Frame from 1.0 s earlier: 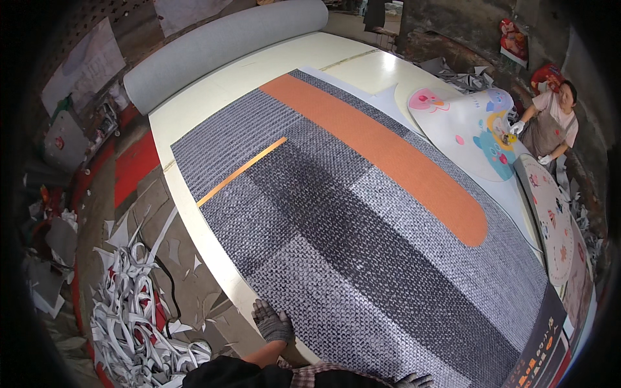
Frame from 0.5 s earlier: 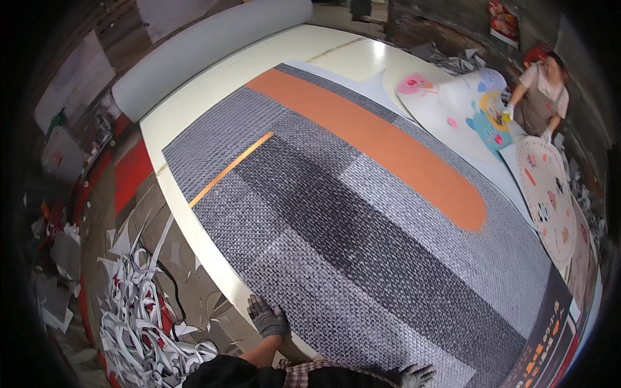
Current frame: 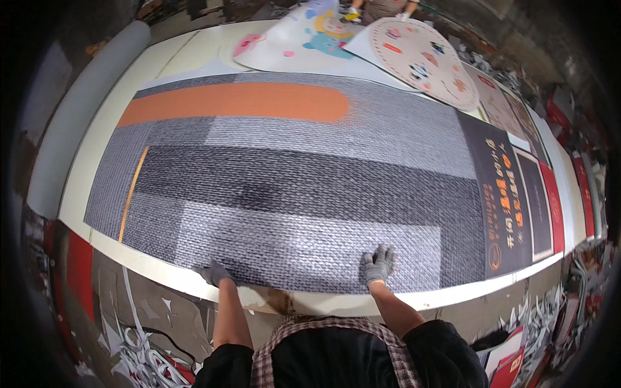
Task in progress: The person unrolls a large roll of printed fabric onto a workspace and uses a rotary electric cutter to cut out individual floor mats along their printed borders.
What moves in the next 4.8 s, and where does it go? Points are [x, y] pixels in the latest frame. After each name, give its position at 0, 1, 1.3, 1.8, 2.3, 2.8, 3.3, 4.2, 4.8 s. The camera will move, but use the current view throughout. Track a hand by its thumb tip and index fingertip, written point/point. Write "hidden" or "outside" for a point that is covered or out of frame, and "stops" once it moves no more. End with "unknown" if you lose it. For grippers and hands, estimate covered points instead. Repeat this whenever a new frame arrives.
grey patterned floor mat with orange stripe: [286, 179] [219, 178] [198, 168] [183, 150] [180, 146] [219, 172] [239, 175] [327, 188] [298, 181]
left hand: [214, 257]/[198, 264] [183, 261]/[189, 258] [117, 246]/[125, 245] [108, 247]/[107, 256] [107, 248]/[108, 259] [107, 242]/[111, 252] [85, 156]/[90, 157] [252, 269]/[259, 259] [183, 267]/[182, 259]
right hand: [374, 256]/[390, 248] [393, 260]/[397, 257] [201, 212]/[206, 192] [182, 204]/[187, 185] [184, 207]/[186, 188] [174, 194]/[178, 179] [217, 234]/[223, 218] [428, 279]/[421, 279] [438, 255]/[434, 251]

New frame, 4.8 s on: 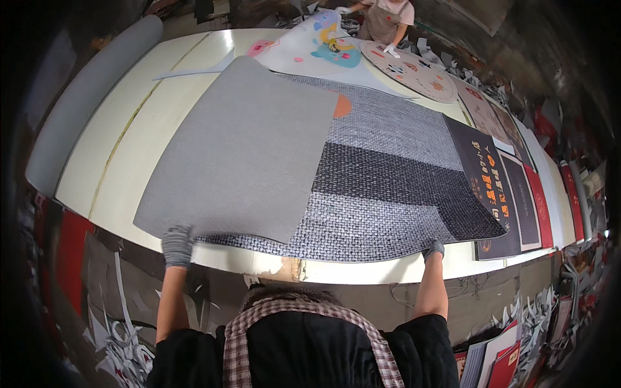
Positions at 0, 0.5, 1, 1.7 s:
grey patterned floor mat with orange stripe: [310, 165] [312, 176] [305, 163] [259, 143]
left hand: [199, 236]/[197, 229] [165, 170]/[165, 167] [247, 250]/[250, 236] [155, 199]/[155, 194]
right hand: [436, 236]/[432, 233] [441, 238]/[437, 235] [446, 227]/[440, 222] [236, 233]/[237, 220]

